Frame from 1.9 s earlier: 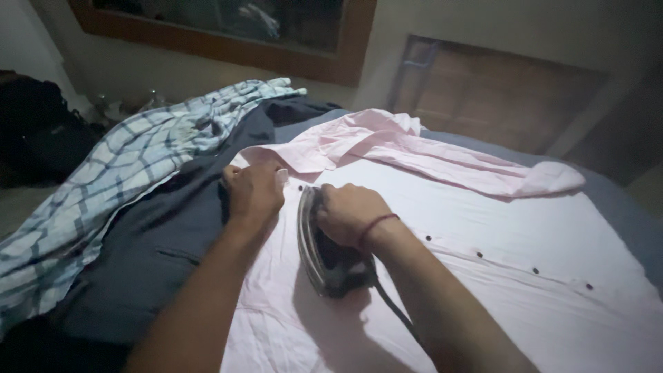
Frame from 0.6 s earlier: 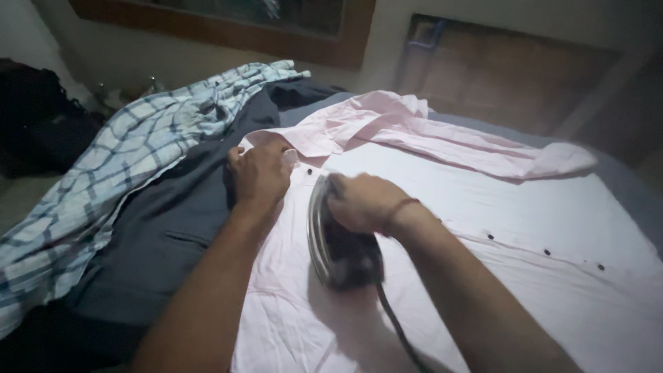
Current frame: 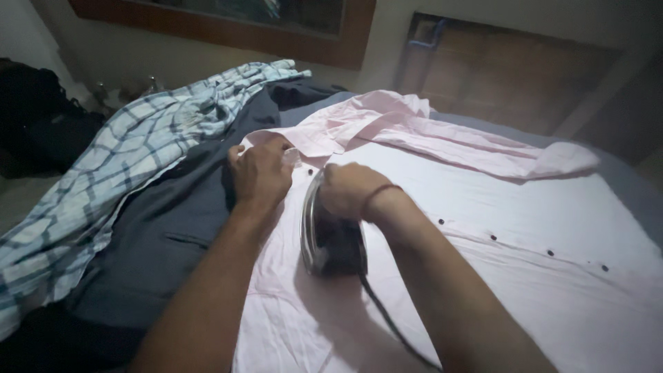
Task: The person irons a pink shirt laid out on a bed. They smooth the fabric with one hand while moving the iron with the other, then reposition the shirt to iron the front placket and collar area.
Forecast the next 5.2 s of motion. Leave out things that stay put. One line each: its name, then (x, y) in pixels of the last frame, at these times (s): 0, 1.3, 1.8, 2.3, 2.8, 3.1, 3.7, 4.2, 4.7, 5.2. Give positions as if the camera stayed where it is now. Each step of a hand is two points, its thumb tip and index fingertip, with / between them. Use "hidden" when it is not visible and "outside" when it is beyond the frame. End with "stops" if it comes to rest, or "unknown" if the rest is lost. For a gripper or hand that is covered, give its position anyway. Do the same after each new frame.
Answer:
black corded clothes iron: (334, 232) (318, 253) (324, 276) (357, 304) (358, 312) (355, 315) (456, 354) (360, 312) (511, 336) (485, 299)
left hand: (289, 162)/(290, 149) (275, 164)/(269, 147) (276, 164)/(271, 148) (255, 169)/(229, 143) (236, 264)/(245, 251) (236, 266)/(244, 249) (242, 262)/(251, 247) (246, 257)/(249, 239) (358, 241)/(363, 219) (385, 204)/(381, 202)
right hand: (330, 188)/(335, 188) (299, 225)/(274, 198) (303, 250)/(276, 220) (344, 281)/(312, 245) (339, 285)/(312, 259) (328, 289)/(303, 265) (438, 341)/(392, 308) (354, 289)/(325, 254) (496, 309)/(464, 258) (476, 258)/(459, 227)

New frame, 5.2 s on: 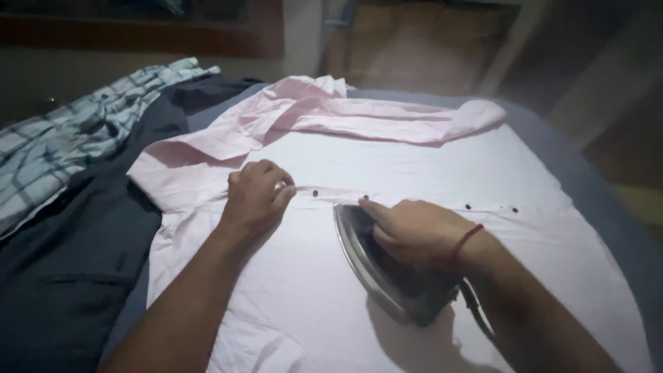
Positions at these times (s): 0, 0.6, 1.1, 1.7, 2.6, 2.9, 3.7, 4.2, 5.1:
black corded clothes iron: (392, 264) (384, 285) (355, 243) (355, 242) (398, 262) (424, 269) (405, 241) (470, 294) (462, 252)
left hand: (294, 192)/(291, 190) (289, 188)/(286, 188) (292, 187)/(289, 184) (296, 187)/(294, 187) (316, 196)/(317, 191) (322, 202)/(326, 192) (358, 190)/(356, 189) (370, 193)/(371, 187) (382, 194)/(381, 193)
right hand: (375, 227)/(363, 200) (362, 230)/(358, 208) (337, 194)/(344, 195) (334, 195)/(336, 193) (378, 218)/(374, 201) (407, 218)/(410, 207) (391, 202)/(391, 190) (458, 250)/(459, 226) (456, 209)/(450, 197)

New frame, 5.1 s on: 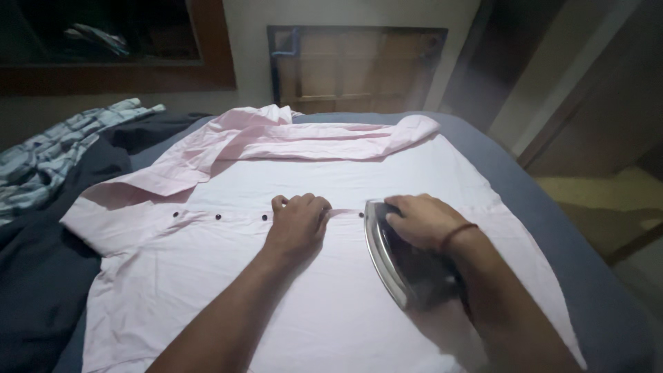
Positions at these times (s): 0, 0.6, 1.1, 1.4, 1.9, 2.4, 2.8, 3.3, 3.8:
black corded clothes iron: (408, 257) (418, 293) (398, 281) (444, 292) (453, 290) (459, 252) (506, 305) (500, 283) (502, 251)
left hand: (328, 214)/(328, 213) (322, 213)/(327, 202) (328, 212)/(329, 204) (327, 212)/(329, 204) (354, 222)/(348, 211) (399, 212)/(396, 213) stops
right hand: (395, 218)/(391, 208) (391, 255)/(384, 233) (377, 243)/(368, 225) (418, 248)/(412, 227) (437, 248)/(425, 223) (449, 213)/(442, 199) (483, 254)/(475, 235) (490, 235)/(487, 221) (492, 208)/(489, 198)

